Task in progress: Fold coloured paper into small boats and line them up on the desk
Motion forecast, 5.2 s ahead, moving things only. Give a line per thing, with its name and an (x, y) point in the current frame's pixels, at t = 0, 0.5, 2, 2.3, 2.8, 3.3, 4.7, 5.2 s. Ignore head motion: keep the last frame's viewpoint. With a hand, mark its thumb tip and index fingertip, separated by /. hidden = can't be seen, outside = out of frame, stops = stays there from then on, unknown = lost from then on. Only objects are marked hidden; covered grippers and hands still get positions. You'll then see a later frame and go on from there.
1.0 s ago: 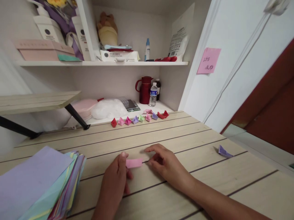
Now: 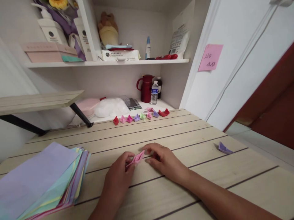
pink paper boat: (137, 159) (137, 160) (142, 158) (142, 157) (142, 158) (143, 157) (156, 133) (157, 121)
left hand: (133, 163)/(135, 158) (133, 166)/(136, 161) (134, 163)/(142, 165) (133, 163)/(137, 162) (132, 163)/(136, 164) (133, 165)/(137, 166) (126, 153)/(127, 149) unknown
right hand: (150, 161)/(142, 152) (150, 160)/(142, 157) (150, 157)/(146, 160) (152, 158)/(147, 154) (152, 158)/(149, 155) (150, 160)/(146, 153) (166, 137)/(163, 138) (161, 122)/(162, 121)

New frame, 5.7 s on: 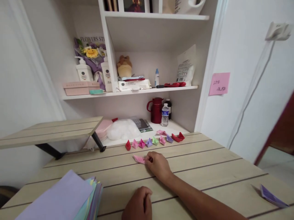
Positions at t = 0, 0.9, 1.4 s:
right hand: (149, 161)/(146, 163) (147, 167)/(142, 165) (143, 174)/(141, 168)

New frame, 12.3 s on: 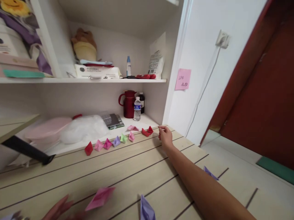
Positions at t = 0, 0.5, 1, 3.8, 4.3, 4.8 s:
pink paper boat: (100, 198) (100, 198) (100, 198) (140, 135) stops
right hand: (154, 128)/(155, 126) (149, 133)/(150, 130) (126, 168)/(124, 164) (140, 138)/(141, 137) (140, 139)/(142, 134) (141, 151)/(141, 153)

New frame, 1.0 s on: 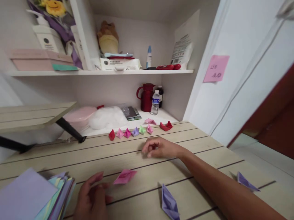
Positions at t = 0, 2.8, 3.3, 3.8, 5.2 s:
pink paper boat: (125, 177) (157, 128) stops
purple paper boat: (170, 204) (170, 204) (170, 204) (170, 204) (142, 190)
right hand: (146, 156)/(143, 152) (158, 131)/(159, 130) (158, 132)/(159, 127) (160, 143)/(159, 145) (149, 192)/(151, 189)

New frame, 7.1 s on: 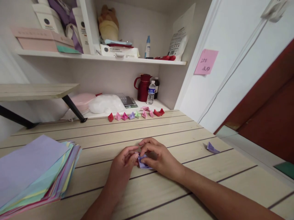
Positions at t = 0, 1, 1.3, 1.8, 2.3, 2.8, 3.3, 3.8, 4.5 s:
purple paper boat: (144, 162) (151, 147) (148, 148) (147, 150) (143, 153) (140, 161) (144, 166) (143, 162) (139, 151)
left hand: (140, 153)/(140, 149) (137, 151)/(138, 150) (138, 152)/(134, 145) (136, 153)/(129, 142) (137, 151)/(133, 144) (137, 160)/(139, 150) (140, 160)/(140, 151) (139, 152)/(139, 150) (139, 153)/(137, 149)
right hand: (142, 161)/(140, 159) (150, 139)/(151, 142) (149, 139)/(151, 142) (147, 140)/(150, 144) (147, 145)/(148, 147) (146, 149)/(144, 151) (141, 159)/(143, 156) (142, 160)/(142, 154) (143, 150)/(149, 149)

